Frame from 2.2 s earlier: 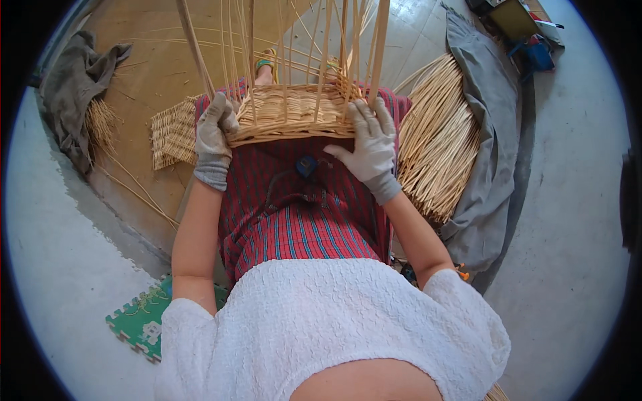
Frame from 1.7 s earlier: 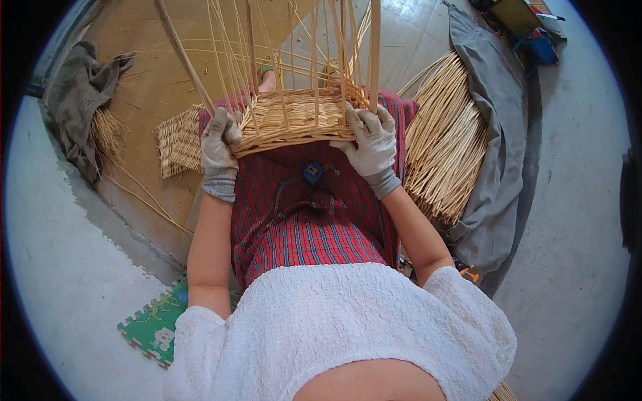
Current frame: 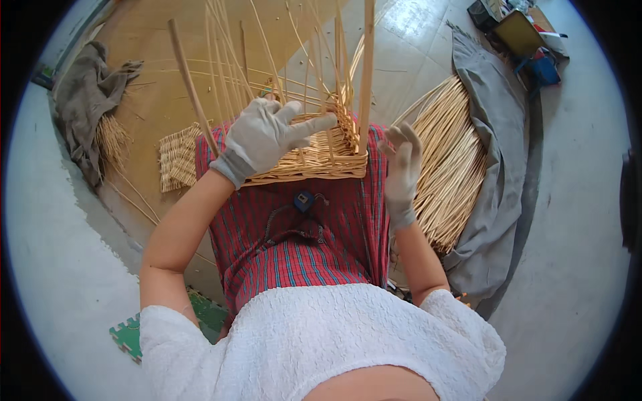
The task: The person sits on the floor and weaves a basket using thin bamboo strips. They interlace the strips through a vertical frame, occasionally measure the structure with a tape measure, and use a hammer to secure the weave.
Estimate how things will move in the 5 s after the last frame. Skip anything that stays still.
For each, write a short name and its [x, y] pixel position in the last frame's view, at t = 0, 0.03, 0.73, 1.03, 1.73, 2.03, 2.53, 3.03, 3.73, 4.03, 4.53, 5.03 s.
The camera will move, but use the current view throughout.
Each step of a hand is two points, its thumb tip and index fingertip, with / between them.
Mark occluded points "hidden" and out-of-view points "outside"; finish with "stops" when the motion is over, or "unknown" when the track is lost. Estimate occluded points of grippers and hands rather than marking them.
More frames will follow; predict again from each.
woven basket with upright stakes: [306, 152] [308, 153] [311, 153] [307, 153] [295, 151] [291, 153] [288, 149] stops
thin bamboo strip: hidden hidden hidden hidden hidden hidden hidden [401, 133] [422, 106] [408, 35] [504, 100] [436, 195]
thin bamboo strip: hidden hidden hidden hidden hidden hidden hidden [404, 133] [429, 103] [420, 35] [507, 100] [381, 211]
thin bamboo strip: hidden hidden hidden hidden hidden hidden hidden [404, 135] [413, 98] [417, 37] [504, 93] [372, 218]
thin bamboo strip: hidden hidden hidden hidden hidden hidden hidden [406, 136] [418, 98] [422, 35] [506, 92] [361, 219]
left hand: [306, 139]/[332, 110] [307, 142]/[334, 114] [307, 135]/[332, 104] [306, 143]/[336, 106] [275, 156]/[301, 120] [298, 195]/[306, 176] [346, 248]/[345, 247] [337, 248]/[336, 247] [352, 187]/[361, 171] [372, 165]/[378, 144] [372, 188]/[379, 175] [304, 244]/[297, 231]
right hand: [394, 147]/[390, 125] [405, 141]/[393, 122] [381, 128]/[374, 116] [307, 188]/[317, 157] [385, 187]/[387, 185] [358, 185]/[360, 184] [362, 157]/[387, 159] [373, 160]/[377, 162] [374, 178]/[370, 162] [338, 204]/[337, 174] [413, 189]/[411, 171] [448, 191]/[445, 180]

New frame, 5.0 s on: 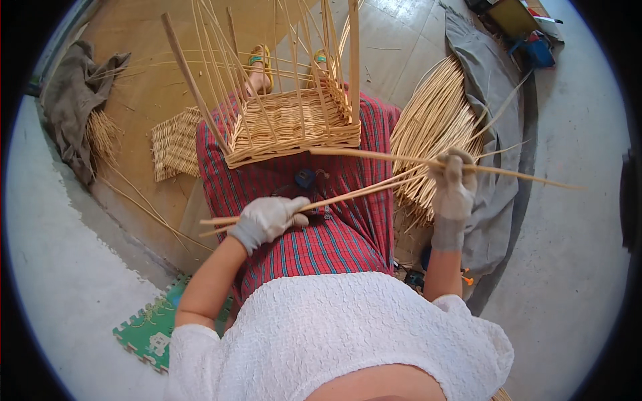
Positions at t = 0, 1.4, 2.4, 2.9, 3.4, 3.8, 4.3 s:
thin bamboo strip: [441, 164] [411, 89] [411, 92] [418, 95] [411, 87] [423, 96] [420, 89]
thin bamboo strip: [386, 182] [364, 167] stops
left hand: [308, 220]/[300, 208] [338, 128]/[337, 134] [302, 139]/[308, 105] [301, 133]/[309, 106] [346, 129]/[359, 92] [346, 130]/[361, 91] [344, 136]/[346, 91]
right hand: [453, 160]/[450, 150] [372, 97]/[373, 84] [318, 145]/[339, 95] [322, 141]/[340, 100] [346, 142]/[350, 105] [347, 142]/[351, 106] [397, 82]/[389, 75]

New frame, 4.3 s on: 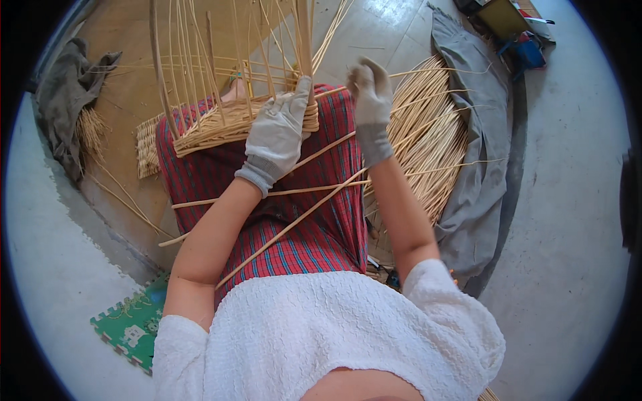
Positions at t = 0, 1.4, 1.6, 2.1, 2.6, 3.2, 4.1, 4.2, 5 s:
woven basket with upright stakes: [246, 120] [274, 111] [271, 112] [256, 117] [251, 111] [252, 111] [255, 112] [254, 112] [246, 116]
thin bamboo strip: [386, 77] [163, 86] [271, 3] [342, 59] hidden hidden hidden hidden hidden
thin bamboo strip: [329, 147] [329, 147] [329, 147] [329, 147] [352, 120] [396, 116] [394, 91] [394, 88] [376, 83]
left hand: [305, 127]/[304, 81] [262, 87]/[260, 103] [292, 24]/[295, 41] [308, 144]/[304, 113] [263, 178]/[268, 163] [214, 104]/[220, 82] [284, 122]/[286, 124] [283, 120]/[286, 123] [287, 123]/[288, 127]
right hand: [361, 71]/[354, 65] [297, 126]/[319, 106] [298, 108]/[317, 102] [307, 98]/[318, 89] [325, 140]/[316, 138] [351, 119]/[356, 116] [340, 113]/[345, 111] [337, 113]/[343, 111] [338, 102]/[342, 99]

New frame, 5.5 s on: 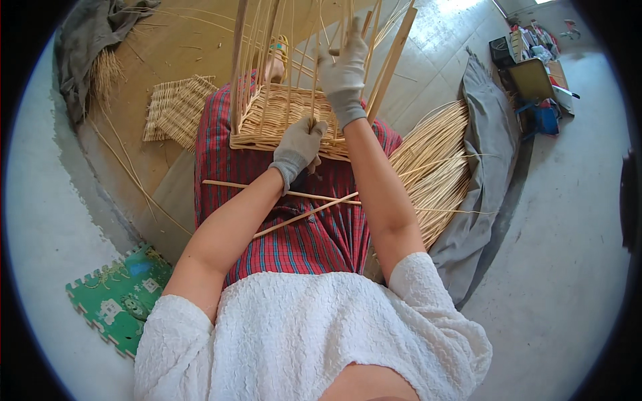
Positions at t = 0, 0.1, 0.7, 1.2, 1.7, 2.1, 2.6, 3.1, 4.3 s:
thin bamboo strip: [326, 35] [375, 33] [441, 139] [428, 132] [428, 132] [428, 132] [428, 132] [428, 132] [483, 127]
thin bamboo strip: [336, 202] [336, 202] [336, 202] [379, 167] [406, 177] [411, 164] [329, 32] [456, 144] [404, 14]
left hand: [326, 125]/[322, 134] [326, 126]/[322, 134] [329, 155]/[312, 140] [271, 174]/[267, 161] [256, 148]/[258, 108] [297, 125]/[292, 129] [299, 130]/[298, 139] [303, 132]/[297, 142] [346, 128]/[341, 136]
right hand: [328, 51]/[355, 23] [352, 51]/[376, 40] [421, 152]/[398, 148] [391, 167]/[388, 162] [385, 163]/[385, 162] [385, 153]/[383, 151] [333, 64]/[340, 43] [391, 138]/[368, 139] [379, 88]/[388, 47]

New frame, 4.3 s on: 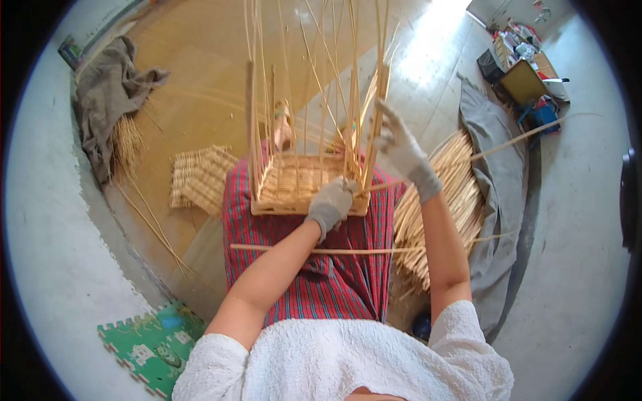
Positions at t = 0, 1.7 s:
thin bamboo strip: [381, 70] [448, 152]
left hand: [352, 187]/[350, 195] [259, 162]/[268, 148]
right hand: [374, 146]/[375, 106] [327, 215]/[340, 171]

